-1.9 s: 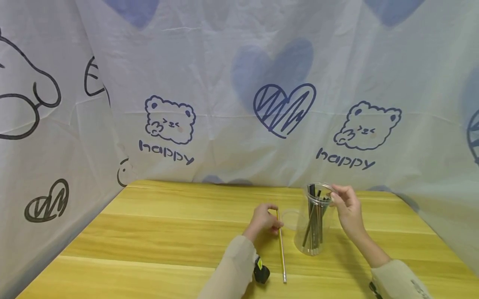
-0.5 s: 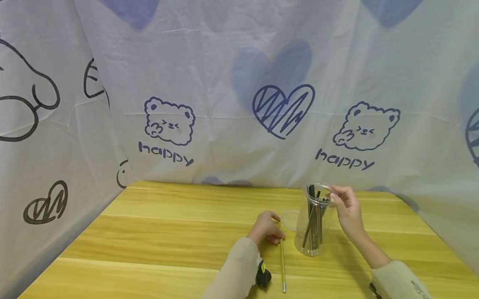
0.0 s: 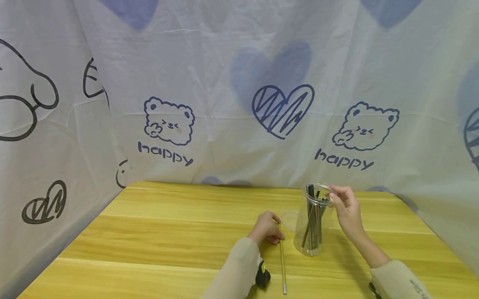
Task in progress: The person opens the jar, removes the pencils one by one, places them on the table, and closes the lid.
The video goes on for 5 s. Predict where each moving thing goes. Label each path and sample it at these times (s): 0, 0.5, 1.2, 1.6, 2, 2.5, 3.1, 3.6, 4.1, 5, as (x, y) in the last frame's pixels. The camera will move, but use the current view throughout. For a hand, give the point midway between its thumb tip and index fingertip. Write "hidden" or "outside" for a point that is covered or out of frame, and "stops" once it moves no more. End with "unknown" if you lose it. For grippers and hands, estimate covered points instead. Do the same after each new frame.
left hand: (279, 226) (277, 224) (278, 213) (283, 204) (287, 199) (292, 191) (304, 186) (309, 186) (313, 190) (311, 190)

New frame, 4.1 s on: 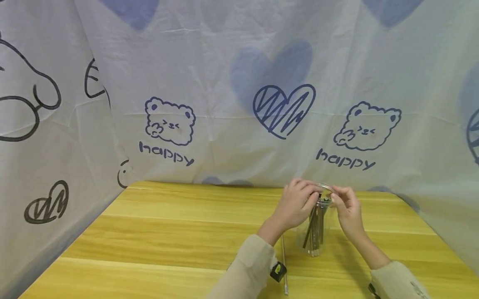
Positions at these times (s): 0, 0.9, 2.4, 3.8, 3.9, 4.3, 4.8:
black pencil: hidden hidden (314, 207) (310, 191) (309, 188) (304, 179) (300, 171)
left hand: (315, 190) (312, 189) (314, 184) (305, 168) (304, 165) (296, 156) (286, 151)

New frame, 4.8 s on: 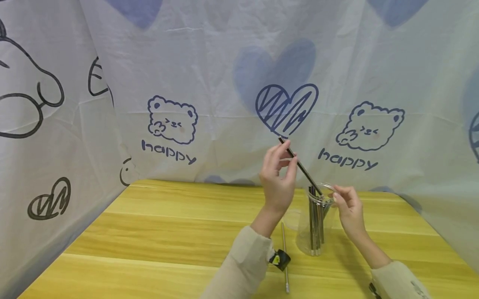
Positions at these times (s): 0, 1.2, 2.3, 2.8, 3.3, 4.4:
black pencil: (303, 170) (289, 184) (282, 207) (278, 220) (279, 230) (279, 248)
left hand: (289, 149) (277, 157) (272, 174) (270, 186) (274, 198) (275, 216)

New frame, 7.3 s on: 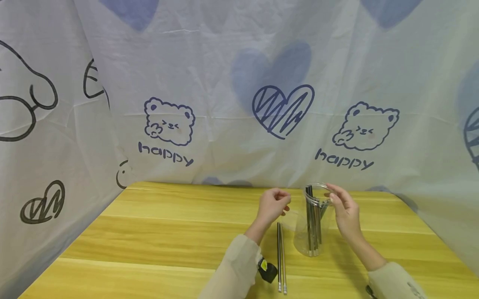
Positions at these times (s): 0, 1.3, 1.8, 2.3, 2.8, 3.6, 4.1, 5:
red pencil: hidden hidden hidden hidden hidden (314, 205) (313, 201) (308, 187)
left hand: (287, 195) (312, 196) (313, 199) (314, 198) (314, 197) (307, 181) (305, 179) (296, 167)

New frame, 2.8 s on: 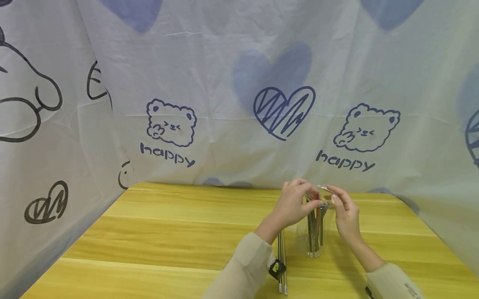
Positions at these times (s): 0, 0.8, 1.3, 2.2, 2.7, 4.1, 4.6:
red pencil: hidden (315, 206) (314, 201) (308, 188) (301, 181) (284, 182) (282, 191)
left hand: (315, 198) (308, 182) (306, 179) (296, 167) (285, 159) (258, 155) (260, 161)

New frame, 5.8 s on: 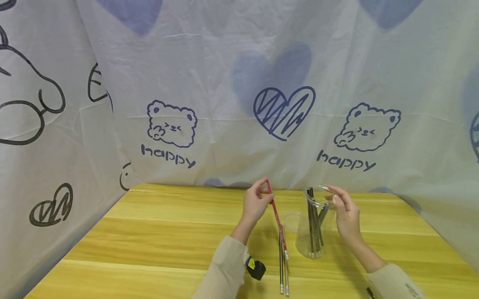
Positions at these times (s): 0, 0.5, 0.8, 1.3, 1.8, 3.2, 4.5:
red pencil: (277, 218) (276, 229) (277, 236) (278, 243) (277, 249) (281, 258) (281, 259)
left hand: (268, 185) (271, 194) (273, 201) (274, 209) (273, 216) (276, 224) (279, 212)

